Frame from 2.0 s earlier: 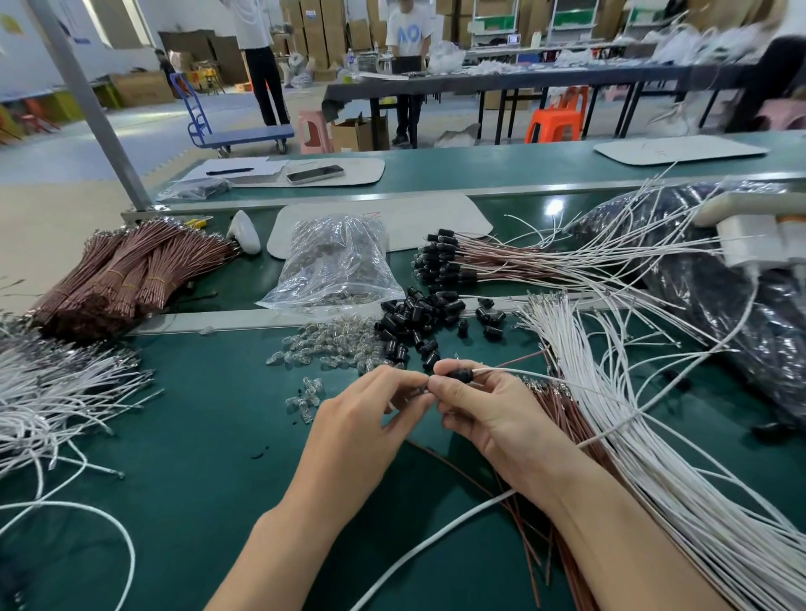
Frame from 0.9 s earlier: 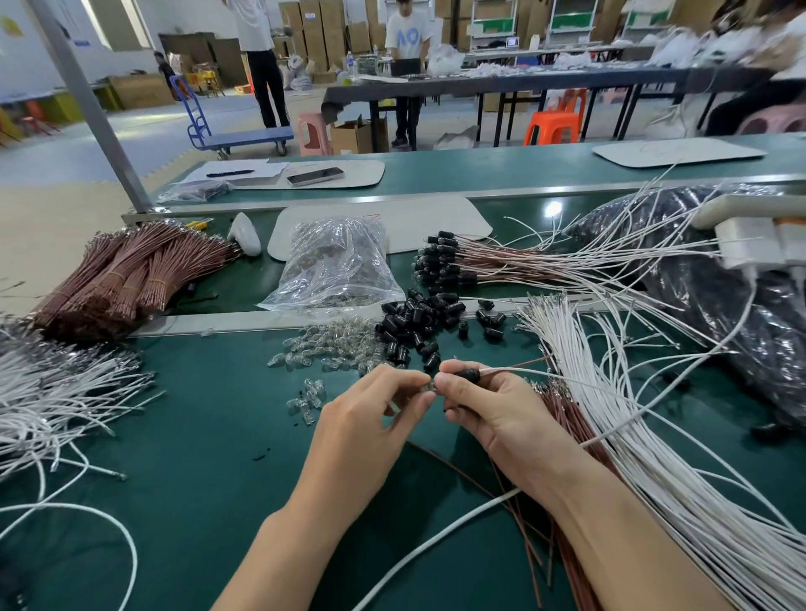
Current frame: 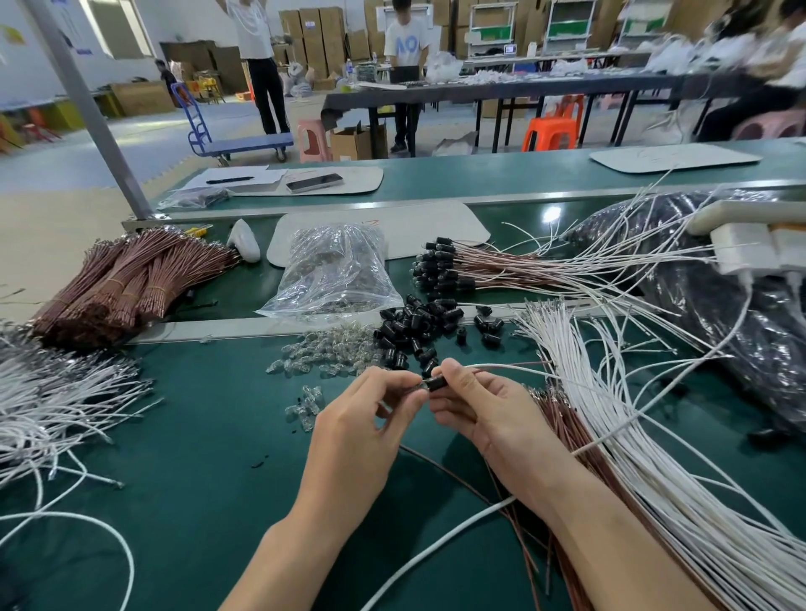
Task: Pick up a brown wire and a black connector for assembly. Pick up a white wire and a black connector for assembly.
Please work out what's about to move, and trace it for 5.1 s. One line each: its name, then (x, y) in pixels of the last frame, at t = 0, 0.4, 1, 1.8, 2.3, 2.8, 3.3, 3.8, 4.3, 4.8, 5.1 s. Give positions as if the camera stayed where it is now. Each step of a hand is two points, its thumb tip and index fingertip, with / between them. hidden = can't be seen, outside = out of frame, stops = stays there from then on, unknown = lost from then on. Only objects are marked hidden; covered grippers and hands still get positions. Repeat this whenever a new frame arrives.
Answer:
black connector with brown and white leads: (438, 382) (430, 392) (455, 375) (460, 383) (465, 379) (470, 385) (469, 381) (405, 257) (506, 200) (517, 243) hidden
left hand: (424, 397)/(422, 383) (431, 410)/(418, 404) (426, 389)/(412, 376) (405, 385)/(406, 413) (424, 391)/(428, 372) (409, 385)/(405, 409) (395, 371)/(404, 396) (259, 306)/(278, 312) (435, 208)/(434, 204) (440, 246)/(432, 241) (437, 472)/(458, 427)
right hand: (445, 357)/(425, 375) (435, 370)/(413, 388) (439, 371)/(431, 365) (435, 374)/(423, 382) (430, 372)/(413, 377) (422, 383)/(402, 390) (433, 374)/(413, 377) (557, 230)/(529, 222) (620, 157)/(601, 171) (582, 234)/(570, 224) (523, 333)/(501, 320)

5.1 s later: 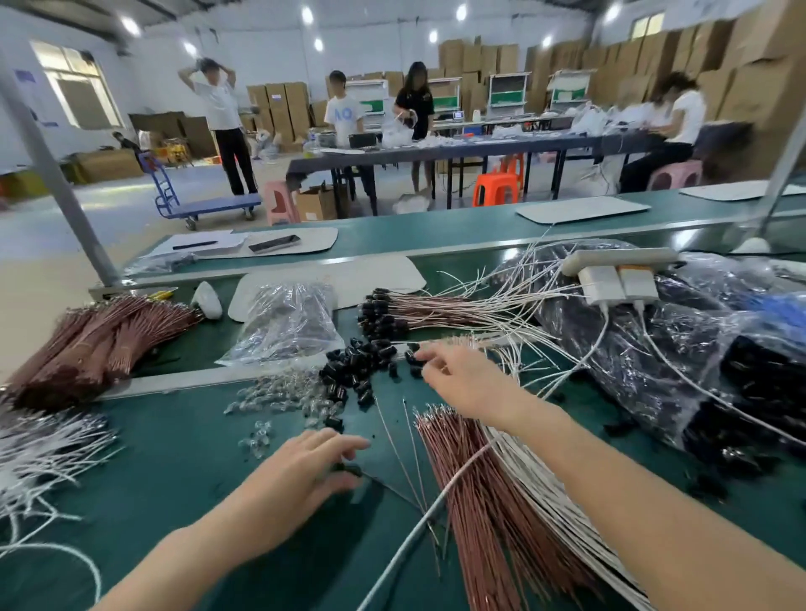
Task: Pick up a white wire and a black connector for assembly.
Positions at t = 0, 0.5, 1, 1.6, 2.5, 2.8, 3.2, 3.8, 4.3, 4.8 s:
brown wire: (384, 486) (355, 460) (279, 404) (299, 403) (302, 405) (304, 410) (306, 410) (310, 411) (315, 414) (306, 425)
black connector: hidden hidden (365, 394) (375, 375) (369, 383) (369, 383) (364, 386) (368, 382) (367, 382) (346, 403)
left hand: (357, 480)/(377, 443) (341, 448)/(343, 451) (268, 413)/(276, 405) (285, 419)/(291, 410) (288, 421)/(294, 413) (285, 419)/(294, 412) (290, 422)/(299, 417) (302, 421)/(302, 420) (308, 429)/(310, 429) (316, 421)/(317, 416)
right hand: (427, 363)/(413, 354) (393, 447)/(387, 426) (356, 395)/(359, 378) (380, 377)/(372, 368) (368, 394)/(373, 355) (365, 394)/(371, 353) (359, 398)/(368, 350) (361, 397)/(370, 350) (360, 395)/(371, 350) (341, 412)/(345, 366)

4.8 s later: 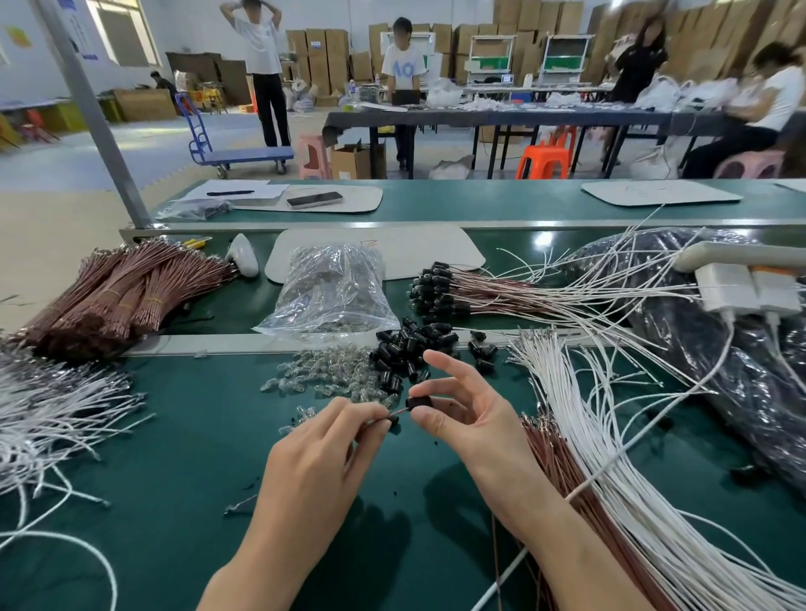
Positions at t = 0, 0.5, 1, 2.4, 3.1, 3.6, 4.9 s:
brown wire: (368, 423) (253, 505) (257, 494) (443, 377) (555, 352) (648, 373) (489, 399)
black connector: (418, 403) (413, 409) (412, 399) (377, 405) (582, 348) (616, 361) (439, 434)
left hand: (382, 422)/(382, 415) (383, 428)/(383, 430) (387, 426)/(384, 427) (370, 415)/(373, 396) (477, 392)/(478, 396) (557, 381)/(542, 394) (256, 379)/(263, 379)
right hand: (411, 413)/(420, 357) (404, 422)/(414, 362) (420, 401)/(419, 357) (513, 351)/(480, 342) (604, 336)/(589, 316) (641, 352)/(630, 331) (440, 412)/(415, 408)

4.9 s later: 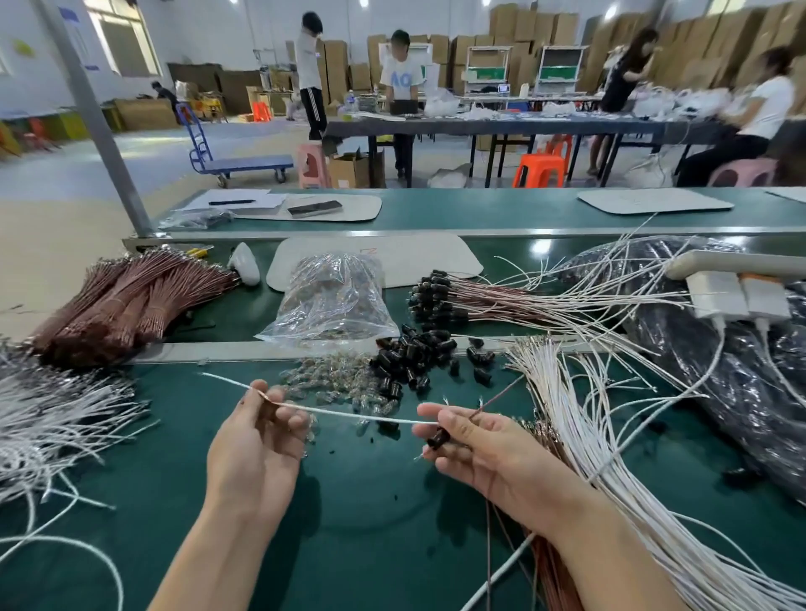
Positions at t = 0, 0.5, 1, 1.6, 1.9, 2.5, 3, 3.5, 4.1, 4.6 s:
brown wire: (486, 404) (496, 402) (533, 395) (528, 378) (529, 382) (524, 391) (524, 395) (511, 399) (501, 407) (446, 393)
black connector: (438, 438) (430, 426) (470, 386) (471, 382) (467, 388) (457, 398) (461, 391) (435, 412) (414, 418) (379, 396)
white wire: (321, 411) (334, 407) (310, 400) (295, 397) (297, 398) (293, 397) (326, 401) (362, 411) (354, 418) (357, 395)
left hand: (258, 386)/(266, 386) (384, 409)/(391, 416) (328, 395)/(343, 401) (325, 392)/(339, 398) (328, 392)/(342, 397) (321, 390)/(336, 397) (340, 393)/(350, 396) (394, 411)/(401, 408) (402, 422)/(413, 409) (359, 398)/(375, 387)
right hand: (439, 417)/(415, 414) (436, 411)/(413, 401) (478, 389)/(471, 365) (479, 390)/(475, 354) (473, 387)/(469, 360) (461, 395)/(456, 370) (469, 393)/(460, 370) (440, 412)/(442, 394) (434, 409)/(422, 404) (489, 375)/(477, 376)

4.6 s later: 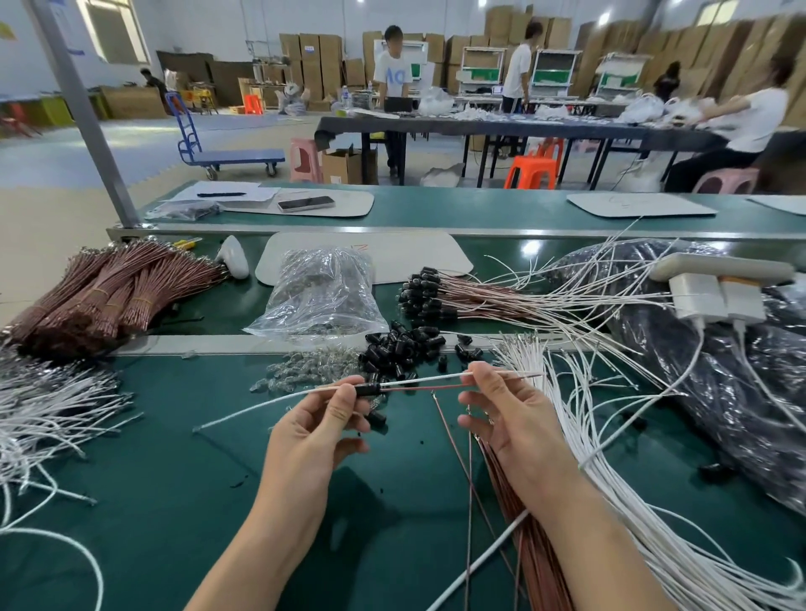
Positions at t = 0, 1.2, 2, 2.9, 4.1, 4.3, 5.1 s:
brown wire: (435, 387) (411, 370) (484, 387) (470, 388) (471, 387) (473, 385) (458, 377)
black connector: (368, 389) (311, 376) (418, 402) (423, 405) (426, 409) (426, 408) (423, 396)
white wire: (346, 388) (443, 364) (464, 369) (469, 363) (485, 360) (484, 357) (461, 351)
left hand: (348, 391)/(364, 381) (296, 374)/(310, 374) (368, 397)/(382, 401) (386, 409)/(395, 426) (384, 415)/(393, 433) (384, 419)/(391, 437) (380, 414)/(391, 429)
right hand: (476, 370)/(465, 371) (596, 342)/(575, 347) (427, 392)/(411, 392) (401, 411)/(400, 394) (401, 422)/(406, 378) (400, 425)/(407, 380) (406, 401)/(401, 383)

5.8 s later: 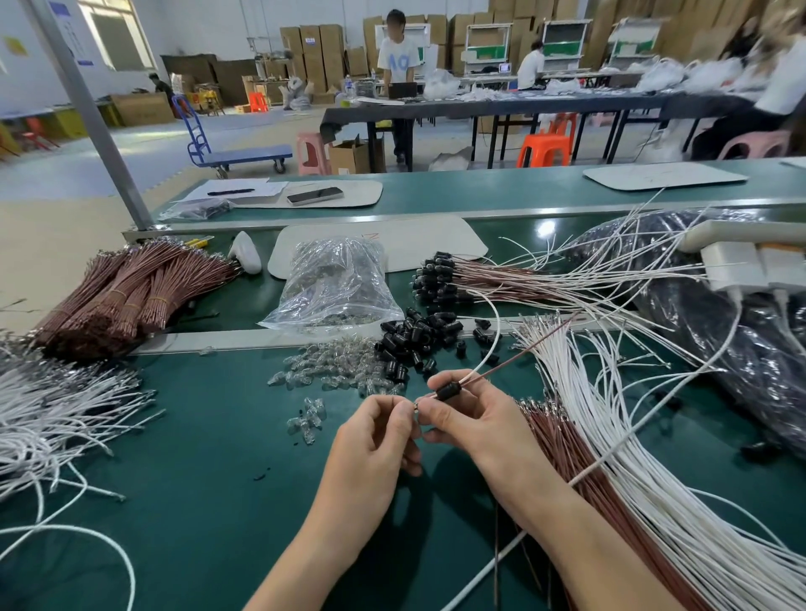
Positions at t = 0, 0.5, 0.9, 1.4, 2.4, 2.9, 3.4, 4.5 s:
brown wire: (497, 367) (514, 365) (511, 366) (514, 367) (500, 371) stops
black connector: (448, 391) (469, 379) (468, 379) (470, 379) (457, 386) stops
white wire: (496, 340) (517, 333) (516, 333) (522, 330) (506, 336) stops
small clear plastic insert: hidden hidden hidden (335, 373) (412, 404) (406, 400) (412, 405) (413, 403)
left hand: (405, 404)/(415, 419) (311, 389)/(294, 389) (323, 412)/(316, 411) (332, 383)/(340, 369) (410, 414)/(412, 390) (401, 411)/(404, 390) (410, 416)/(415, 396) (409, 416)/(413, 395)
right hand: (417, 405)/(427, 385) (436, 391)/(445, 377) (435, 390)/(446, 377) (445, 389)/(450, 373) (431, 397)/(437, 377) stops

